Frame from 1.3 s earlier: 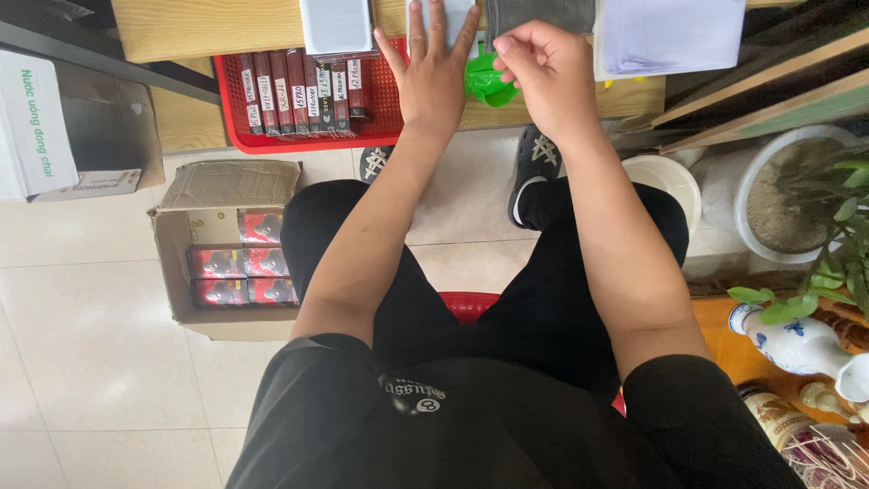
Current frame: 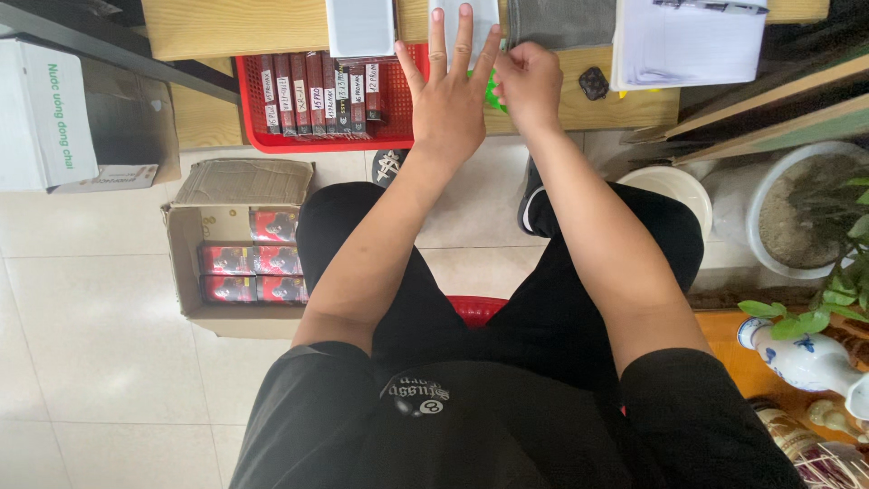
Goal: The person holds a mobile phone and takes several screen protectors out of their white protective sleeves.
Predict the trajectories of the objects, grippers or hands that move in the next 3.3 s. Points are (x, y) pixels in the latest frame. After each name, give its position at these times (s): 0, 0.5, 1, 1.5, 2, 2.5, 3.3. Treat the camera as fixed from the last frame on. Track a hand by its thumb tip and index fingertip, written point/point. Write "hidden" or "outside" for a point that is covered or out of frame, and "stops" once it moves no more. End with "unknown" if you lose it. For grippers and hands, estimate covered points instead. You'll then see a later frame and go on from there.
screen protector in white sleeve: (464, 19) (467, 23) (470, 19) (479, 28) (494, 21) (487, 25) (423, 53)
left hand: (464, 101)/(498, 33) (483, 100)/(489, 18) (413, 38)/(407, 13) (400, 42)/outside (415, 53)/(424, 8) (431, 19)/(408, 38) (357, 4)/(475, 0)
right hand: (495, 57)/(502, 75) (513, 52)/(511, 71) (515, 56)/(519, 45) (523, 75)/(532, 49) (537, 62)/(550, 36) (534, 66)/(548, 30) (476, 108)/(472, 89)

